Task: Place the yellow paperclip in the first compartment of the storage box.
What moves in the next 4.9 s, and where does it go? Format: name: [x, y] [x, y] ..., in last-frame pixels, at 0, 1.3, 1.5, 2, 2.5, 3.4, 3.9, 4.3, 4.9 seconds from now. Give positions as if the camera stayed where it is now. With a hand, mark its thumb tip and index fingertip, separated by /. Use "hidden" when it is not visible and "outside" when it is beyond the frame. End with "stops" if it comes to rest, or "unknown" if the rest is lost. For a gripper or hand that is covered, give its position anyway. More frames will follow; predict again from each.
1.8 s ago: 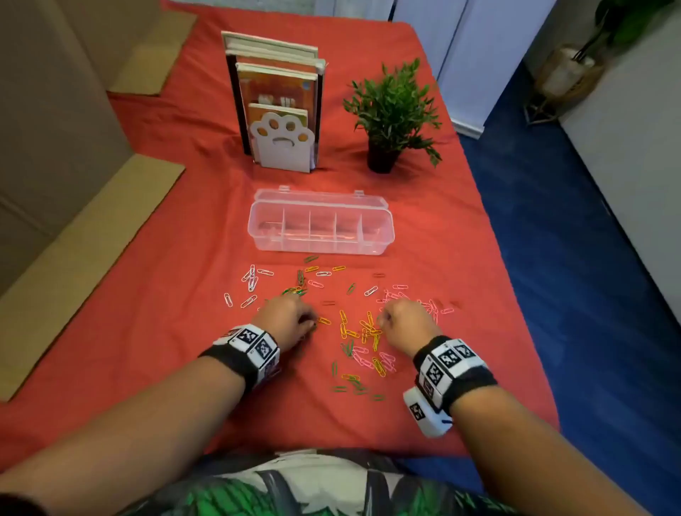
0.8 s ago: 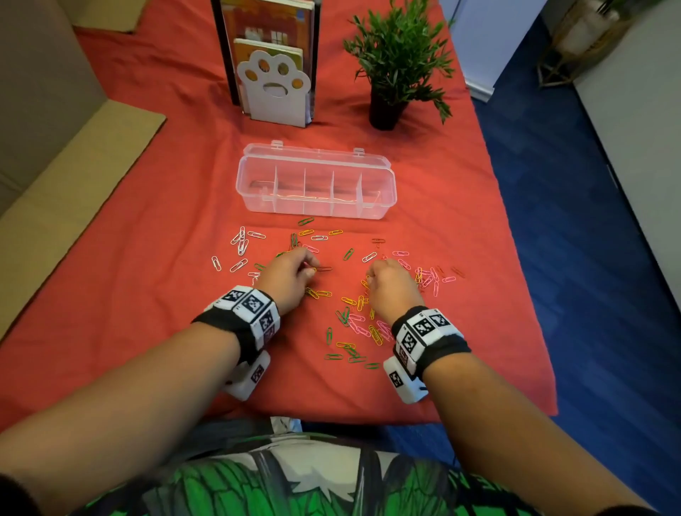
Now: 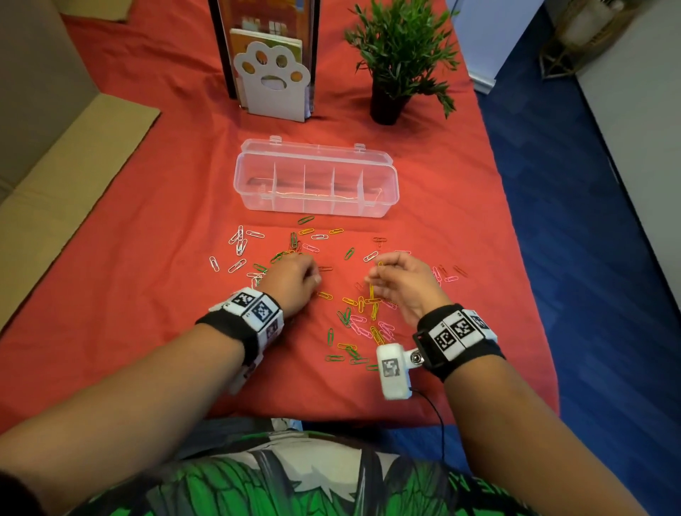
bunch of yellow paperclips: hidden hidden hidden [341, 284] [339, 288] [328, 262] hidden hidden hidden
bunch of yellow paperclips: [371, 289] hidden hidden [389, 289] hidden hidden hidden [355, 300] [334, 285]
left hand: [317, 277]/[314, 277] [339, 270]/[338, 277] [343, 290]/[344, 285] [336, 282]/[338, 280] [344, 272]/[353, 276] [322, 267]/[336, 256] [301, 268]/[299, 272] [280, 309]/[285, 289] [273, 307]/[276, 302]
right hand: [377, 273]/[376, 262] [363, 289]/[358, 288] [368, 289]/[367, 281] [389, 294]/[380, 281] [375, 333]/[376, 320] [399, 295]/[397, 296] [359, 267]/[375, 276] [340, 281]/[340, 287] [325, 271]/[317, 268]

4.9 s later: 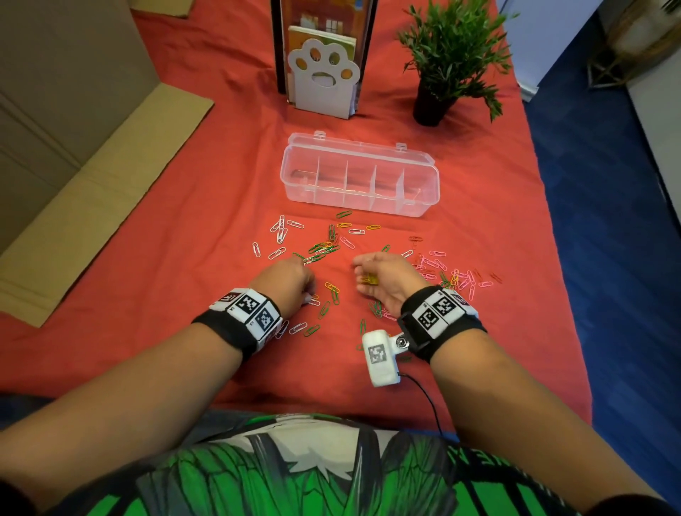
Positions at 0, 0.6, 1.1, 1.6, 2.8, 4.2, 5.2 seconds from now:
bunch of yellow paperclips: hidden hidden hidden hidden [302, 235] hidden [301, 178]
bunch of yellow paperclips: [369, 280] hidden hidden [381, 246] [370, 229] [367, 226] [350, 188]
left hand: [308, 296]/[311, 291] [308, 266]/[309, 276] [312, 231]/[310, 250] [298, 261]/[303, 252] [298, 215]/[313, 216] [319, 221]/[320, 214] [288, 129]/[292, 130]
right hand: [361, 265]/[355, 262] [359, 287]/[358, 279] [347, 286]/[339, 274] [372, 231]/[368, 229] [362, 214]/[360, 213] [358, 209]/[351, 212] [355, 182]/[341, 174]

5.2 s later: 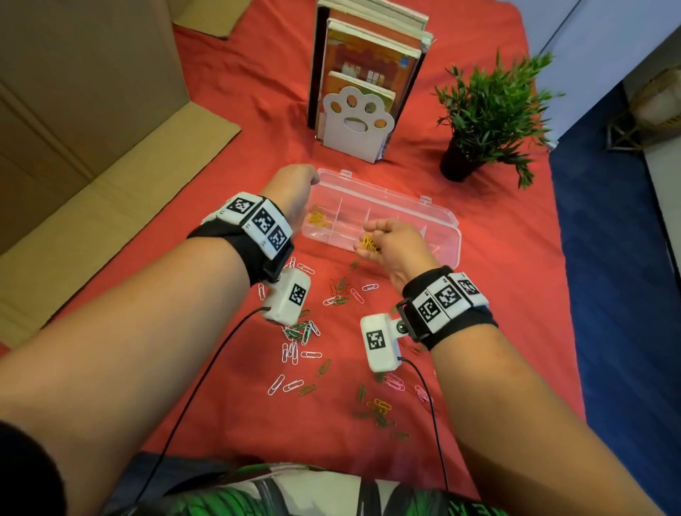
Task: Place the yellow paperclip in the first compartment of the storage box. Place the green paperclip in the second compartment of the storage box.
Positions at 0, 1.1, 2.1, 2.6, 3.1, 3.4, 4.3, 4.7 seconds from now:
bunch of yellow paperclips: [369, 244] [323, 218] stops
left hand: [315, 179]/[319, 182] [383, 402]/[386, 391] [352, 335]/[366, 331] [355, 368]/[357, 363] [361, 371]/[356, 362] [358, 350]/[364, 347] [430, 347]/[425, 351] [421, 353]/[418, 348]
right hand: [375, 239]/[362, 229] [439, 381]/[433, 382] [468, 346]/[479, 345] [453, 334]/[452, 337] [456, 345]/[449, 348] [422, 364]/[426, 346] [437, 365]/[438, 367] [443, 377]/[450, 379]

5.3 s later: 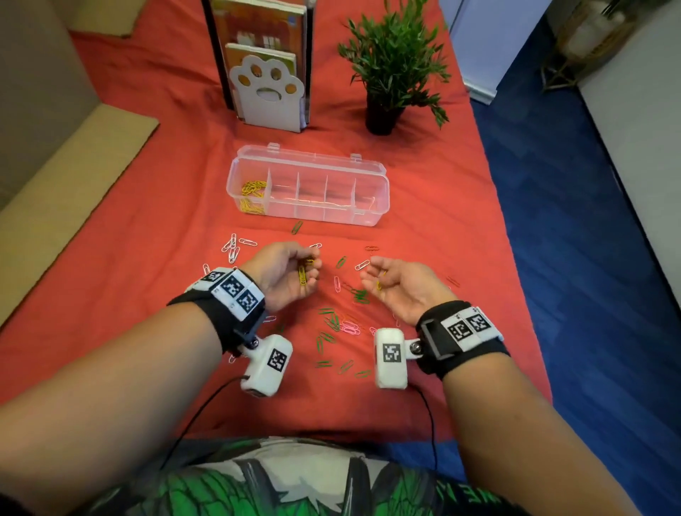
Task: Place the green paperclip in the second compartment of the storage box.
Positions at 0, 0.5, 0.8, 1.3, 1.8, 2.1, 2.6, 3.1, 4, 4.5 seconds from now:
small bunch of yellow paperclips: [303, 272] [235, 174] [247, 185] hidden hidden hidden hidden hidden hidden hidden
small bunch of green paperclips: hidden hidden hidden hidden hidden hidden hidden [364, 339] [360, 297] [392, 296]
left hand: [312, 256]/[321, 254] [237, 161]/[236, 155] [237, 169]/[241, 156] [222, 269]/[229, 251] [281, 315]/[284, 307] [314, 320]/[318, 311] [333, 329]/[342, 312] [320, 303]/[326, 298] [320, 315]/[321, 309] [314, 289]/[312, 297]
right hand: [382, 285]/[371, 264] [336, 248]/[325, 235] [326, 223]/[305, 216] [250, 183]/[232, 160] [334, 266]/[324, 266] [375, 312]/[368, 314] [354, 379]/[346, 361] [363, 325]/[357, 316] [361, 299]/[362, 296] [375, 280]/[376, 281]

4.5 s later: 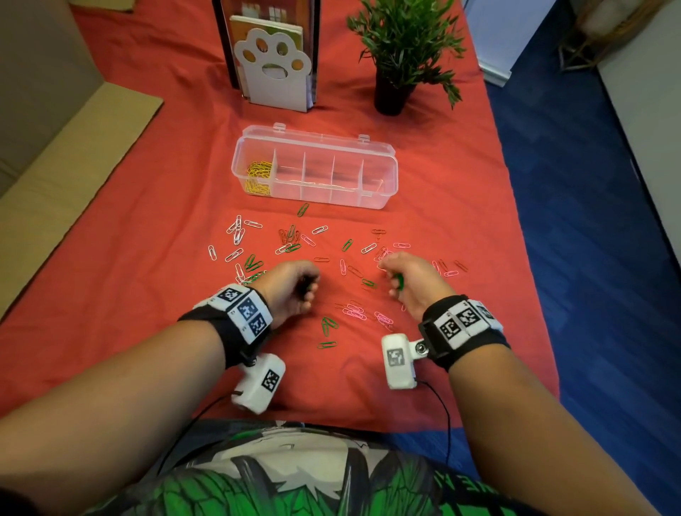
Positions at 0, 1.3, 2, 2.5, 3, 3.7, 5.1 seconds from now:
bunch of green paperclips: [304, 284] hidden [293, 276] hidden hidden hidden hidden
small bunch of green paperclips: [399, 280] hidden [374, 268] hidden hidden hidden hidden
left hand: [320, 272]/[318, 279] [340, 343]/[332, 329] [293, 267]/[304, 266] [290, 225]/[288, 221] [289, 226]/[286, 230] [287, 233]/[285, 230] [305, 243]/[300, 253]
right hand: [382, 263]/[383, 264] [366, 286]/[369, 281] [370, 262]/[366, 263] [344, 245]/[357, 237] [356, 245]/[356, 232] [315, 220]/[307, 221] [372, 269]/[372, 272]

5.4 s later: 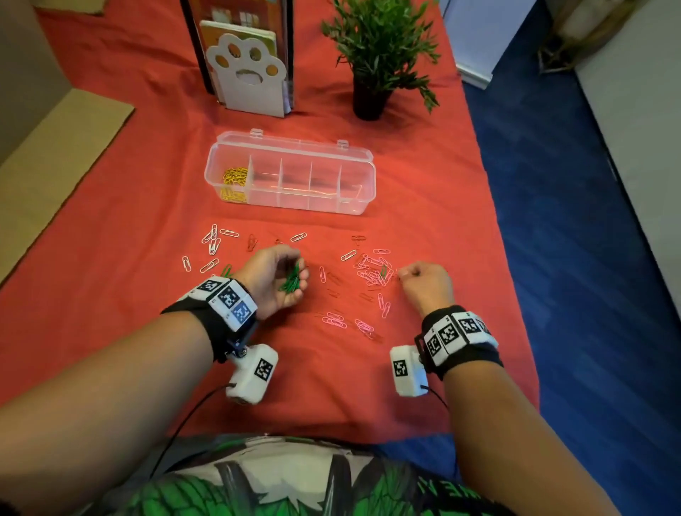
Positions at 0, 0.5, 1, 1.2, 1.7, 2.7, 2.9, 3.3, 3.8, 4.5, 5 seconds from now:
bunch of green paperclips: [292, 280] [284, 279] [277, 278] [263, 269] [232, 202] [236, 175] stops
small bunch of green paperclips: hidden hidden hidden hidden [341, 226] [238, 176] stops
left hand: [301, 255]/[304, 266] [336, 279]/[333, 286] [276, 273]/[294, 257] [265, 262]/[281, 247] [238, 184]/[251, 183] [192, 228]/[191, 208] [188, 271]/[194, 258] [199, 188]/[202, 170] [213, 192]/[212, 184] [214, 188]/[208, 178] [202, 191]/[200, 181]
right hand: [407, 275]/[399, 277] [381, 280]/[371, 282] [371, 279]/[371, 268] [358, 279]/[363, 265] [338, 218]/[322, 208] [278, 175]/[258, 160] [280, 217]/[266, 218] [219, 178]/[218, 175] [219, 194]/[228, 201] [225, 191]/[232, 193] [259, 168]/[255, 173]

